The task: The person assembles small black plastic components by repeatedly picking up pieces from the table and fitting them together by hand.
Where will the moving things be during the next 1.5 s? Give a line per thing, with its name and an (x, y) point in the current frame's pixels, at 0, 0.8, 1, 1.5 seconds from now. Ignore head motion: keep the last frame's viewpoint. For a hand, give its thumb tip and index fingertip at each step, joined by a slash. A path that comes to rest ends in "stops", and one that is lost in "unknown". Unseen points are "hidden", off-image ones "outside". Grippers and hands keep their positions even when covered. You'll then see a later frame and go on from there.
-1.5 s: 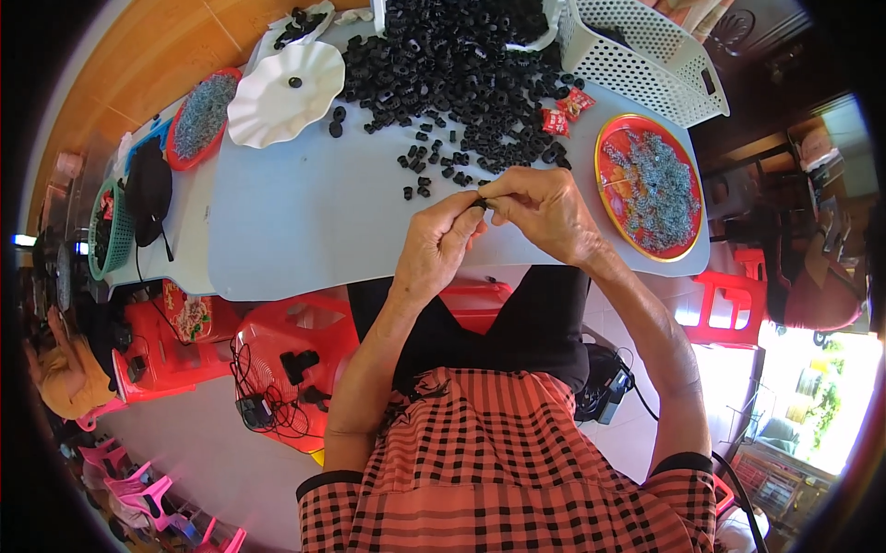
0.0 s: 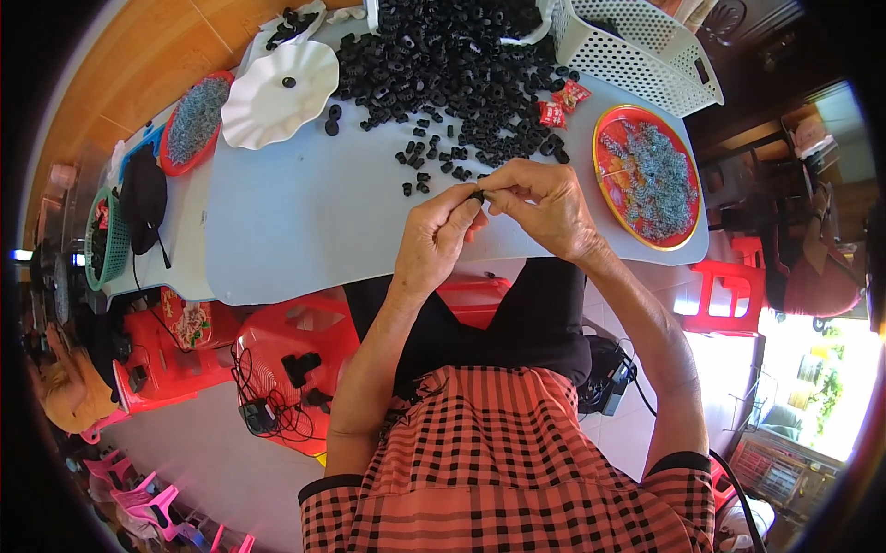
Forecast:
right hand: (495, 194)/(481, 188) (495, 211)/(486, 168) (479, 211)/(472, 171) (478, 216)/(476, 171)

